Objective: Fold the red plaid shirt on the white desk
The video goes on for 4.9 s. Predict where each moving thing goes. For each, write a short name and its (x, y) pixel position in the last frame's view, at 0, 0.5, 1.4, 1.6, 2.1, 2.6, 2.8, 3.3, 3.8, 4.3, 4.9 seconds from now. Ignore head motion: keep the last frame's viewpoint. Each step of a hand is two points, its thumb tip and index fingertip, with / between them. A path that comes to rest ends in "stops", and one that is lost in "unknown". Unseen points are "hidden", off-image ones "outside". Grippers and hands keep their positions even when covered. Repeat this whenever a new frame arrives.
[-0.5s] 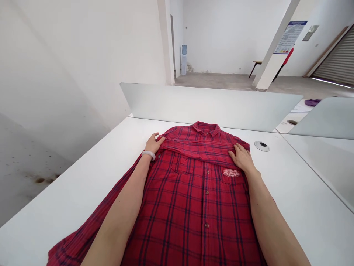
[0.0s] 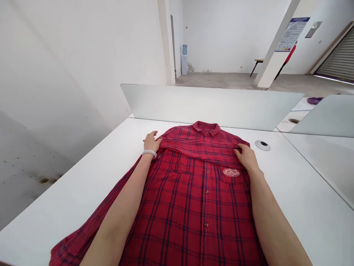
red plaid shirt: (196, 198) (199, 193) (201, 194) (197, 196) (198, 200) (198, 197) (196, 195) (200, 193) (191, 193) (183, 194) (189, 188)
left hand: (161, 138)/(158, 132) (233, 141)/(230, 142) (245, 144)/(244, 138) (214, 144)/(216, 136) (169, 130)/(169, 129) (146, 158)/(142, 158) (129, 158)/(128, 161) (125, 140)/(127, 142) (94, 166)/(95, 171) (68, 182)/(65, 183) (57, 174)/(58, 180)
right hand: (236, 149)/(236, 145) (252, 167)/(247, 164) (247, 167)/(244, 166) (247, 168)/(243, 166) (247, 165)/(245, 162) (182, 152)/(177, 149) (181, 153)/(177, 151) (182, 155)/(175, 151) (168, 150)/(166, 147) (165, 153)/(162, 149) (165, 155)/(160, 152)

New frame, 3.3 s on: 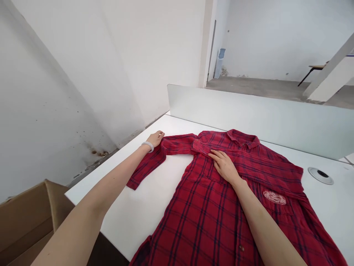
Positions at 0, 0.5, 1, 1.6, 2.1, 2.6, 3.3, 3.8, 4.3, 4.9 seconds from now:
red plaid shirt: (227, 205) (222, 203) (213, 201) (217, 197) (215, 197) (213, 198) (212, 197) (226, 208) (233, 209) (229, 212)
left hand: (163, 135)/(163, 136) (138, 151)/(137, 156) (119, 159)/(117, 160) (112, 151)/(112, 156) (116, 151)/(112, 150) (111, 158)/(102, 160) (111, 152)/(105, 151) (138, 103)/(132, 97) (317, 171)/(330, 148) (200, 155)/(192, 139)
right hand: (215, 161)/(207, 155) (202, 152)/(199, 149) (198, 154)/(194, 150) (197, 156)/(192, 152) (197, 156)/(192, 152) (197, 157)/(191, 152) (197, 157)/(192, 152) (210, 149)/(209, 147) (315, 156)/(276, 154) (282, 146)/(283, 145)

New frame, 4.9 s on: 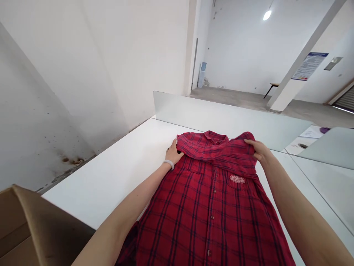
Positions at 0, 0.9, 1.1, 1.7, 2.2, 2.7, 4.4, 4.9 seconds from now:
red plaid shirt: (207, 198) (209, 198) (208, 197) (206, 197) (207, 196) (207, 196) (211, 213) (213, 214)
left hand: (183, 152)/(176, 139) (182, 148)/(186, 144) (182, 147)/(187, 143) (178, 149)/(185, 144) (190, 144)/(187, 139) (186, 140)/(186, 139) (157, 219)/(167, 208) (130, 259)/(137, 254)
right hand: (243, 142)/(244, 141) (247, 159)/(250, 158) (249, 156)/(250, 156) (249, 161)/(251, 163) (236, 158)/(241, 154) (243, 156)/(243, 157) outside/(270, 254) unknown

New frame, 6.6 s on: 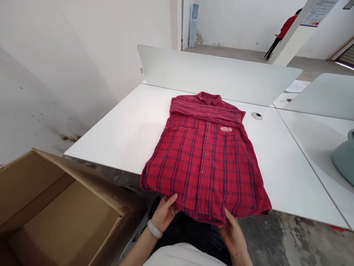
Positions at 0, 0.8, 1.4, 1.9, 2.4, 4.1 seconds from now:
red plaid shirt: (205, 154) (205, 155) (205, 154) (205, 154) (205, 153) (210, 116)
left hand: (178, 194)/(176, 191) (176, 202)/(176, 198) (167, 195)/(159, 194) (176, 194)/(171, 198) (156, 185)/(153, 182) (193, 81)/(191, 85)
right hand: (224, 209)/(225, 204) (225, 214)/(227, 217) (228, 213)/(230, 219) (227, 213)/(230, 218) (242, 212)/(240, 210) unknown

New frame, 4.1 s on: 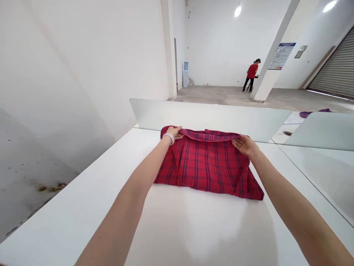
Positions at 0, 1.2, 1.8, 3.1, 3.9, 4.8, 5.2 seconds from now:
red plaid shirt: (207, 163) (204, 171) (201, 171) stops
left hand: (185, 126)/(182, 130) (161, 175)/(159, 174) (234, 208)/(234, 198) (230, 200)/(229, 201) (230, 198)/(229, 200) (230, 191)/(229, 193) (230, 191)/(229, 193)

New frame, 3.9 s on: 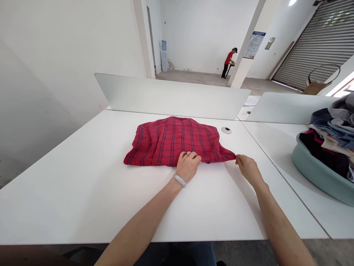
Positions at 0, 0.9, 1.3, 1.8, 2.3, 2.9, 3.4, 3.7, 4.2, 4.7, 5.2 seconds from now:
left hand: (200, 160)/(199, 162) (199, 155)/(199, 157) (199, 155)/(199, 157) (199, 156)/(199, 158) (199, 154)/(198, 156) (202, 170)/(201, 169) (202, 171)/(200, 171) (211, 156)/(211, 151) (214, 152)/(210, 144) (212, 146)/(209, 140) (214, 140)/(213, 135)
right hand: (238, 159)/(235, 164) (222, 163)/(230, 170) (223, 158)/(226, 162) (232, 155)/(231, 153) (238, 155)/(237, 152) (235, 165)/(233, 167) (236, 164)/(236, 168) (229, 155)/(228, 160) (227, 149)/(225, 152) (227, 145)/(225, 149) (224, 141)/(222, 142)

